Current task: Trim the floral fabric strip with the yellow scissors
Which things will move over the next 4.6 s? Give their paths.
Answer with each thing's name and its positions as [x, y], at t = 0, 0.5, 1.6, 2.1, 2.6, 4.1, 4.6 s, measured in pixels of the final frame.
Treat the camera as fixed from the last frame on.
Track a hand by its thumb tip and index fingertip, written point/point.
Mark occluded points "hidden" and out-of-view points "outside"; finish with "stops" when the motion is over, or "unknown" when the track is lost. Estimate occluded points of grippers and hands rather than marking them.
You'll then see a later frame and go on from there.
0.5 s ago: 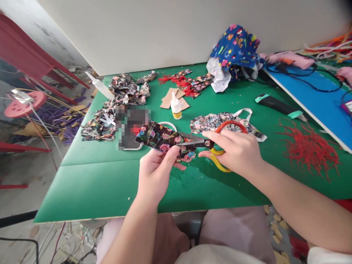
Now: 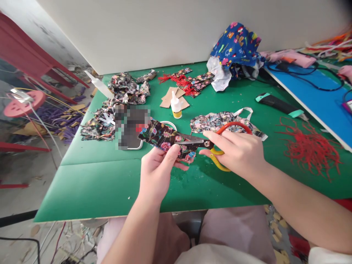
left hand: [179, 146]/[180, 152] [173, 145]/[175, 150] [174, 145]/[176, 152] [174, 144]/[176, 148] [184, 148]/[184, 152] [176, 145]/[185, 153] [178, 146]/[185, 157]
right hand: [205, 149]/[207, 133] [203, 150]/[209, 132] [206, 148]/[208, 133] [199, 157]/[208, 131] [200, 154]/[207, 135] [201, 152]/[212, 143] [202, 154]/[210, 137]

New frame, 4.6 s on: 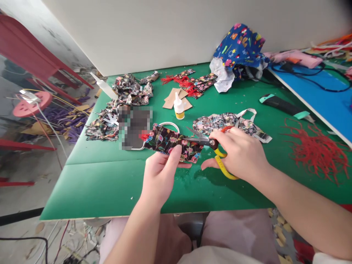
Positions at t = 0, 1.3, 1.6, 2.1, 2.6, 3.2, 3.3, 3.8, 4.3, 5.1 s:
yellow and red handled scissors: [215, 144] [216, 148] [216, 148] [216, 148] [215, 148] [224, 139] [220, 140] [219, 160] [219, 161] [214, 165]
black floral fabric strip: [173, 143] [186, 147] [186, 147] [186, 147] [186, 149] [176, 148] [173, 153] [174, 175] [173, 181] [173, 182]
left hand: [182, 147]/[188, 159] [194, 151]/[201, 163] [193, 152]/[201, 165] [193, 152]/[202, 164] [186, 148]/[198, 160] [174, 144]/[176, 141] [173, 146]/[174, 138] [187, 164]/[194, 163] [186, 173]/[193, 170] [187, 176]/[195, 166]
right hand: [205, 155]/[213, 139] [216, 149]/[213, 137] [213, 149]/[213, 136] [215, 148]/[214, 137] [215, 148]/[217, 146] [209, 148]/[213, 128] [210, 147]/[211, 131] [219, 170]/[209, 140] [219, 171]/[207, 143] [212, 173]/[207, 152]

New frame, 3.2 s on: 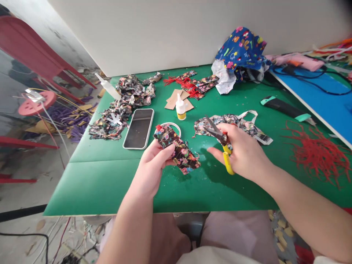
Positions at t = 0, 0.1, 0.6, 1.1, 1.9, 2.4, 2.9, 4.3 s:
yellow and red handled scissors: [224, 140] [221, 141] [220, 160] [220, 162] [215, 166] [216, 166] [215, 167] [220, 167]
black floral fabric strip: [177, 148] [175, 152] [176, 175] [174, 180] stops
left hand: [176, 144]/[177, 141] [174, 146]/[175, 138] [189, 164]/[195, 163] [187, 172]/[194, 170] [188, 175]/[196, 166] [189, 172]/[199, 171] [190, 173]/[198, 175] [189, 171]/[199, 172]
right hand: [209, 149]/[214, 129] [210, 147]/[212, 132] [220, 171]/[210, 141] [219, 171]/[208, 144] [213, 173]/[208, 153] [214, 172]/[211, 155] [214, 163]/[214, 156] [219, 179]/[216, 155]

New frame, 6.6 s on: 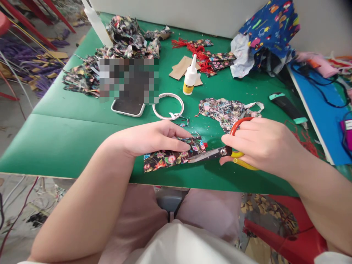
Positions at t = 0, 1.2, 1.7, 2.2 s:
yellow and red handled scissors: [225, 152] [220, 154] [220, 155] [215, 156]
right hand: [221, 152]/[227, 143] [215, 161]/[220, 143] [217, 160]/[223, 146] [210, 168]/[215, 140]

